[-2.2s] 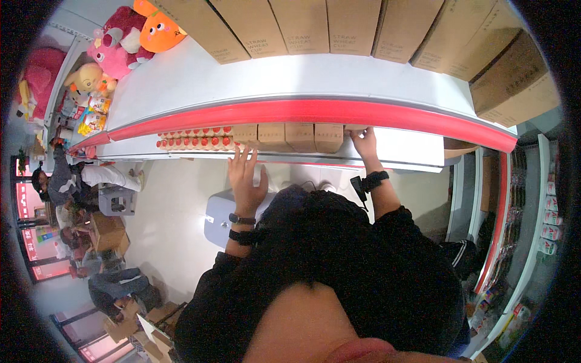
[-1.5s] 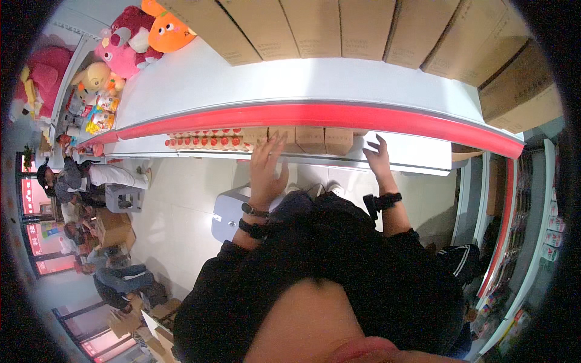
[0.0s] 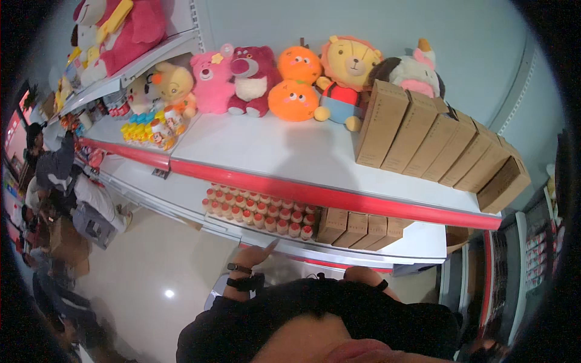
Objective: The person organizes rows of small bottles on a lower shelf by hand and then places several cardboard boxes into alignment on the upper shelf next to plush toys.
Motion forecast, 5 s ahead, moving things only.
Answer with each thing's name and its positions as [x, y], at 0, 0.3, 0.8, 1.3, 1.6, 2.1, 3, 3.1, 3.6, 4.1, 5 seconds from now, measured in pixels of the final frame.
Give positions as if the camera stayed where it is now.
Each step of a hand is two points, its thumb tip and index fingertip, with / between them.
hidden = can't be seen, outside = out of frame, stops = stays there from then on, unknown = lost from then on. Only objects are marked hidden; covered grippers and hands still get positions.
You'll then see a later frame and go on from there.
brown cardboard box: [504, 185] [504, 185] [504, 185] [504, 185] [504, 185] [504, 185] [501, 205] [500, 211] [455, 257] [417, 238] [409, 239]
left hand: [272, 247]/[272, 236] [284, 250]/[273, 250] [292, 258]/[289, 258] [326, 266]/[316, 262] [348, 271]/[333, 267] [366, 272]/[353, 269] [365, 272]/[348, 274] [364, 272]/[347, 273] [359, 271]/[338, 272] [343, 268]/[325, 268] [342, 276]/[325, 280]
right hand: [339, 280]/[349, 279] [342, 286]/[345, 285] [346, 297]/[351, 298] [368, 290]/[373, 297] [421, 260]/[423, 265] [506, 181]/[523, 175] [489, 205]/[511, 196] [487, 211]/[503, 203] [441, 263]/[456, 243] [402, 245]/[415, 235] [394, 250]/[400, 234]

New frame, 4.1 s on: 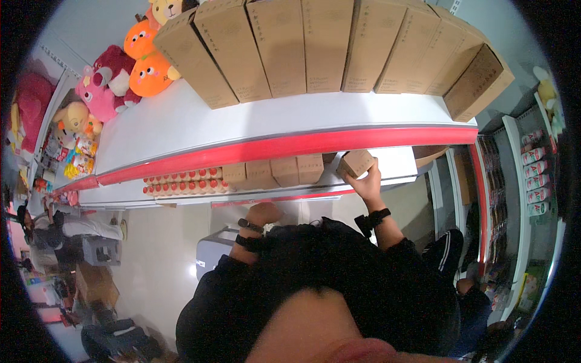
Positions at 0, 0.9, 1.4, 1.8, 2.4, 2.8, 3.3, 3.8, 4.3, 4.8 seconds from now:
brown cardboard box: [355, 164] [354, 162] [341, 164] [338, 164] stops
brown cardboard box: [478, 83] [478, 83] [478, 83] [478, 83] [478, 83] [478, 83] [478, 83] [503, 121] [387, 202] [367, 151]
left hand: [287, 209]/[273, 212] [289, 218]/[277, 225] [285, 222]/[273, 218] [280, 222]/[269, 220] [288, 214]/[275, 220] [300, 208]/[292, 212] [319, 214]/[309, 217] [315, 223]/[306, 224] [317, 218]/[304, 220] [301, 227]/[290, 232]
right hand: [346, 171]/[362, 156] [348, 175]/[352, 154] [335, 180]/[336, 164] [332, 180]/[330, 169] [343, 191]/[349, 172] [410, 187]/[401, 177] [466, 91]/[498, 93] [474, 106]/[495, 106] [375, 213]/[380, 186] [355, 151]/[369, 136]

